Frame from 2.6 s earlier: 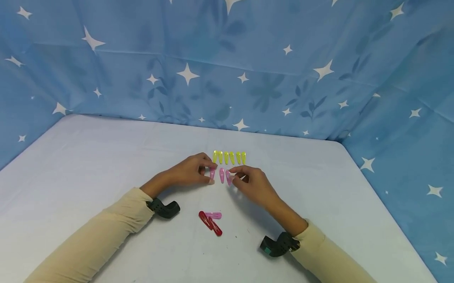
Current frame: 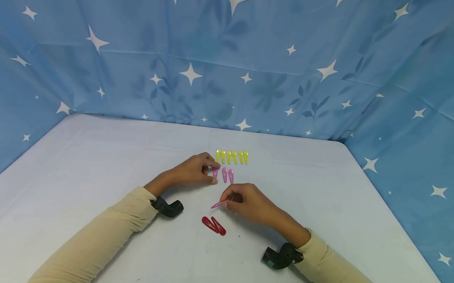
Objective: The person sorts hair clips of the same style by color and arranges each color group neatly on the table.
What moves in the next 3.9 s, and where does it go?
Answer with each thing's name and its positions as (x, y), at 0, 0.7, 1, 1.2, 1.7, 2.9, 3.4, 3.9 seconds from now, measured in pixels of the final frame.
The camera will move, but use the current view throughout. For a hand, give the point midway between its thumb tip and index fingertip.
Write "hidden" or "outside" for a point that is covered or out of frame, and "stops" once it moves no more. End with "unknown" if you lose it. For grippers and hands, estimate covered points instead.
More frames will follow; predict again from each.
pink hair clip: (219, 205) (236, 187) (240, 183) (242, 181) (244, 174) (239, 175) stops
right hand: (225, 205) (238, 182) (244, 175) (247, 175) (247, 168) stops

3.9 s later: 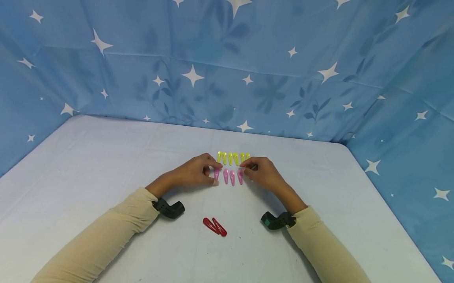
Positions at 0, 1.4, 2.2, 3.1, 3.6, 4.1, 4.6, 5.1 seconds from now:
red hair clip: (211, 226) (211, 226) (213, 228) (215, 218) (213, 220) (209, 211) (211, 202) (213, 197)
red hair clip: (220, 227) (220, 227) (218, 227) (223, 222) (222, 223) (225, 212) (226, 207) (228, 199)
left hand: (223, 176) (219, 205) (213, 221) (213, 221) (215, 217) (215, 207) (217, 199) (220, 193)
right hand: (245, 170) (235, 207) (224, 225) (226, 225) (227, 226) (227, 217) (226, 210) (228, 198)

